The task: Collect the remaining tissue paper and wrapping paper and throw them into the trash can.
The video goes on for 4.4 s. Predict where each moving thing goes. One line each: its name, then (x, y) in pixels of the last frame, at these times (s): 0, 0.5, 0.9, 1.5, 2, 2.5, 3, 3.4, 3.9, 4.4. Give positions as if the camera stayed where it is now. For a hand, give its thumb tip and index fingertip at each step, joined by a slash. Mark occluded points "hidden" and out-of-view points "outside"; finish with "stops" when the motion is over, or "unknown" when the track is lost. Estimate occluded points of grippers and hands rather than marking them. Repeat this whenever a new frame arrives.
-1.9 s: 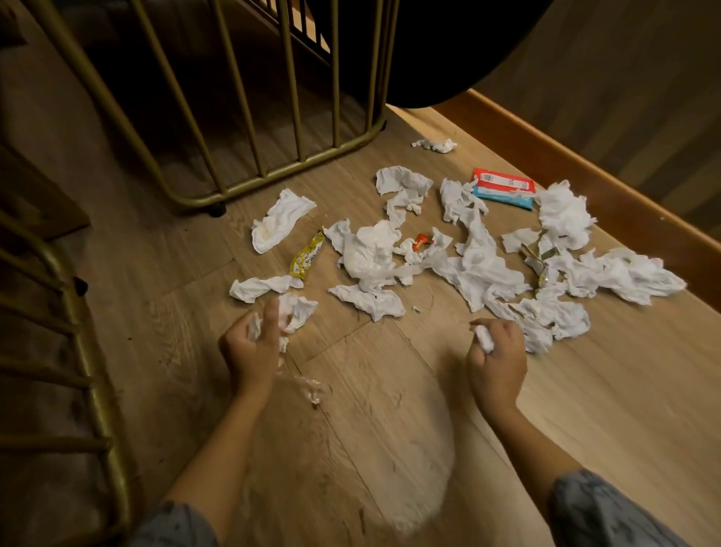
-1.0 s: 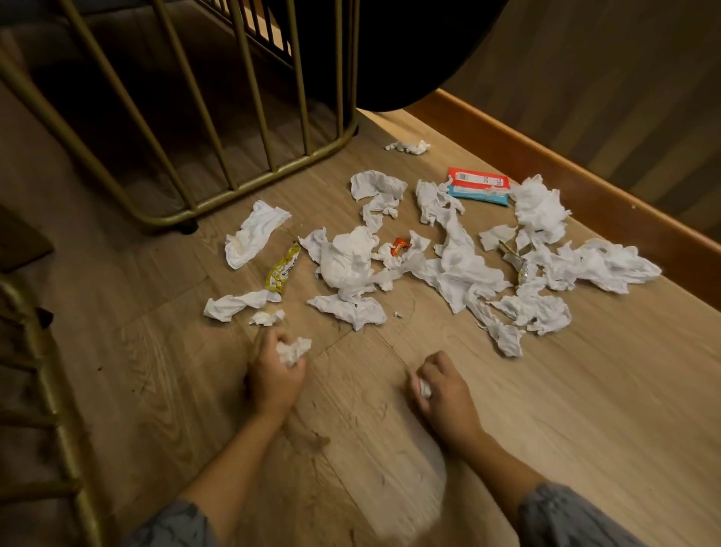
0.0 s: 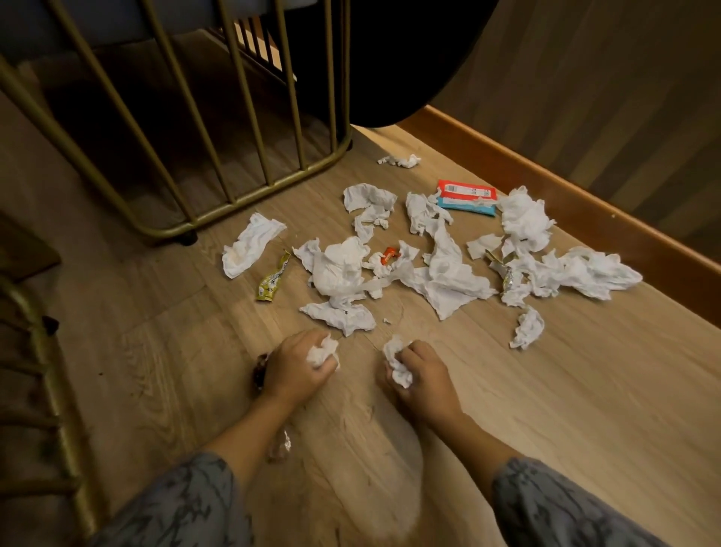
small orange wrapper: (390, 255) (390, 255) (390, 255) (390, 255) (390, 255) (390, 255) (390, 255) (391, 294) (364, 250) (369, 302)
dark snack wrapper: (261, 370) (428, 184) (620, 254) outside outside stops
large white tissue: (447, 280) (447, 280) (447, 280) (447, 280) (447, 280) (447, 280) (447, 280) (447, 280) (437, 275) (422, 309)
round crumpled white tissue: (336, 267) (336, 267) (336, 267) (336, 267) (336, 267) (336, 267) (336, 267) (355, 277) (354, 235) (345, 257)
narrow white tissue: (322, 353) (531, 169) outside outside hidden hidden hidden hidden hidden hidden
crumpled white tissue: (397, 361) (627, 202) outside outside hidden hidden hidden hidden hidden hidden
left hand: (332, 354)/(327, 336) (539, 171)/(510, 179) outside outside outside (669, 238)/(661, 233) (430, 289)/(411, 264) (384, 304)/(377, 297) (343, 246)/(354, 216) (349, 265)/(341, 258)
right hand: (386, 365)/(397, 370) (572, 210)/(586, 198) outside outside outside outside (485, 285)/(530, 295) (465, 316)/(458, 298) (426, 261)/(438, 253) (415, 307)/(424, 309)

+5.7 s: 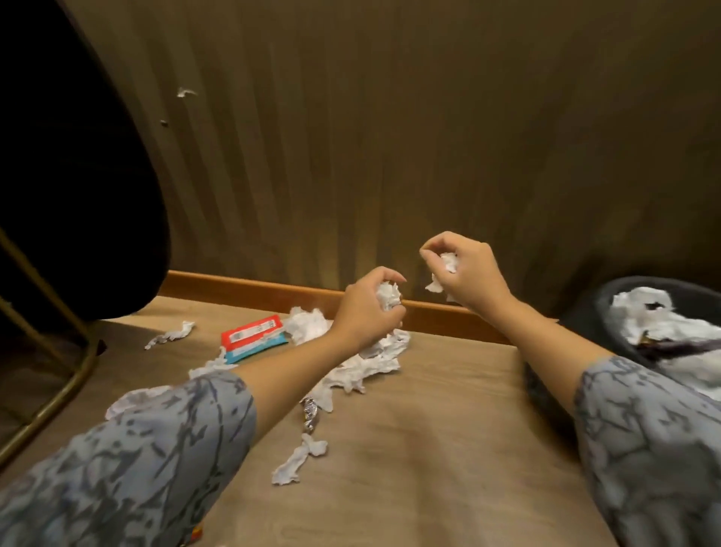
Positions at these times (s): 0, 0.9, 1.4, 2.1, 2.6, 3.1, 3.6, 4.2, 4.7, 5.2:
small orange wrapper: (196, 533) (196, 533) (196, 533) (196, 533) outside hidden hidden hidden hidden hidden
gold and silver foil wrapper: (310, 414) (310, 414) (310, 414) (310, 414) (310, 414) (266, 448) hidden hidden hidden hidden
curved crumpled white tissue: (135, 400) (135, 400) (135, 400) (135, 400) (135, 400) (135, 400) (135, 400) (135, 400) (135, 400) (138, 458)
large white tissue: (444, 271) outside hidden hidden hidden hidden hidden hidden hidden hidden
round crumpled white tissue: (389, 297) (697, 322) hidden hidden hidden hidden hidden hidden hidden hidden
small white tissue strip: (299, 460) (299, 460) (299, 460) (299, 460) (285, 470) (256, 482) hidden hidden hidden hidden
left hand: (402, 304)/(405, 281) (699, 370)/(681, 305) (586, 271)/(594, 257) (195, 472)/(203, 454) outside/(192, 545) outside outside outside outside outside
right hand: (422, 251)/(421, 252) (703, 361)/(710, 333) (657, 252)/(650, 241) (288, 414)/(286, 383) (250, 482)/(283, 430) (236, 489)/(256, 444) outside/(219, 533) (201, 433)/(203, 434) (148, 384)/(139, 381) (145, 469)/(150, 463)

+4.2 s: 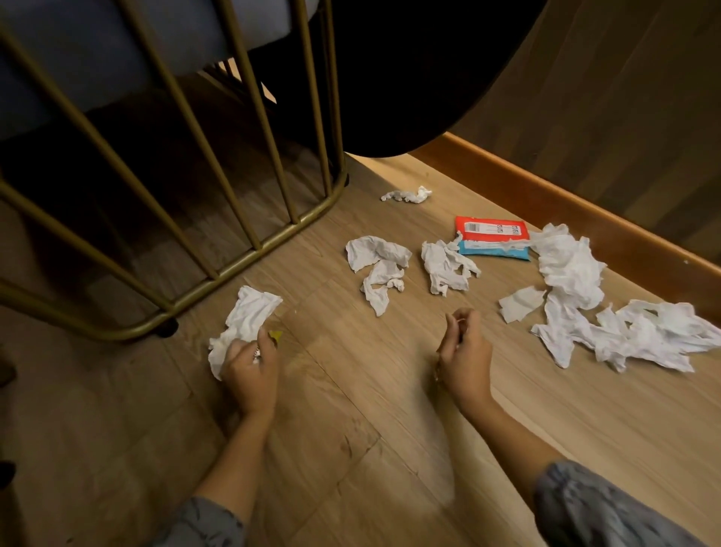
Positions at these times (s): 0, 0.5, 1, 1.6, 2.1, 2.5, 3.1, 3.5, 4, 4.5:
gold and silver foil wrapper: hidden hidden hidden hidden hidden (470, 305) outside outside hidden hidden
long folded white tissue: (242, 325) (273, 324) (261, 339) (366, 262) (386, 258) (402, 255) (545, 236) hidden hidden hidden
curved crumpled white tissue: (380, 268) (380, 268) (371, 303) (451, 257) hidden hidden hidden hidden hidden hidden
wrinkled white tissue wad: (448, 266) (448, 266) (448, 266) (448, 266) (426, 276) (433, 301) (580, 278) outside hidden hidden
left hand: (263, 330)/(270, 354) (274, 332)/(261, 325) (270, 337)/(268, 334) (366, 269)/(373, 247) (414, 220)/(425, 189) (410, 251)/(406, 252) (588, 241)/(566, 249) outside unknown
right hand: (446, 318)/(447, 320) (393, 238)/(387, 231) (371, 313)/(376, 310) (446, 251)/(451, 237) (420, 277)/(425, 265) (412, 297)/(427, 293) (596, 288)/(591, 283) outside unknown

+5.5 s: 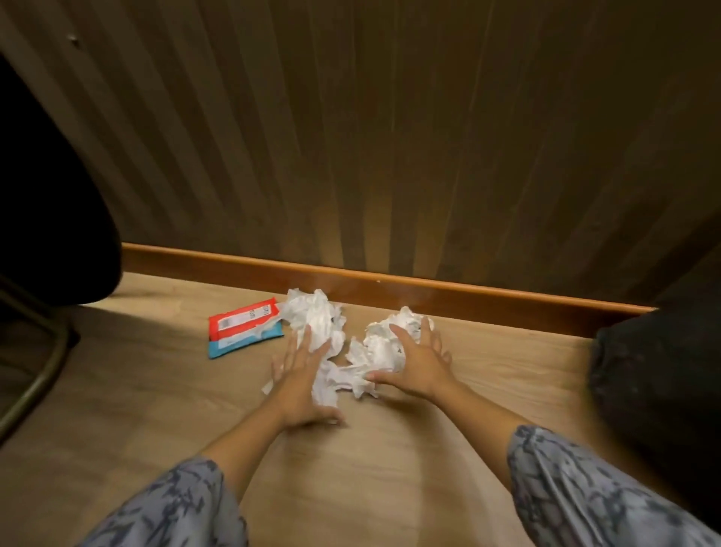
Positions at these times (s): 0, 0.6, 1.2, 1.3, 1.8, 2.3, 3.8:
red and blue wipes packet: (244, 327) (244, 327) (244, 327) (244, 327) (244, 327) (249, 323) outside
fluffy crumpled white tissue: (314, 318) (287, 353) (280, 399) (283, 401) (246, 362) (248, 342) outside
long crumpled white tissue: (385, 350) (341, 384) (378, 396) (363, 404) (337, 380) (309, 337) outside
small flat tissue scrap: (270, 386) (224, 416) (218, 461) (234, 463) (252, 402) (228, 380) hidden
torn white tissue piece: hidden (302, 307) (302, 307) (302, 307) (302, 307) (290, 304) outside
left hand: (349, 413)/(331, 334) (298, 390)/(287, 364) (289, 406)/(268, 421) (297, 414)/(287, 418) (228, 327)/(237, 345) (241, 323)/(237, 299) outside
right hand: (365, 375)/(394, 323) (324, 400)/(331, 387) (349, 393)/(370, 379) (333, 415)/(355, 395) (332, 358)/(324, 371) (287, 320)/(286, 304) outside

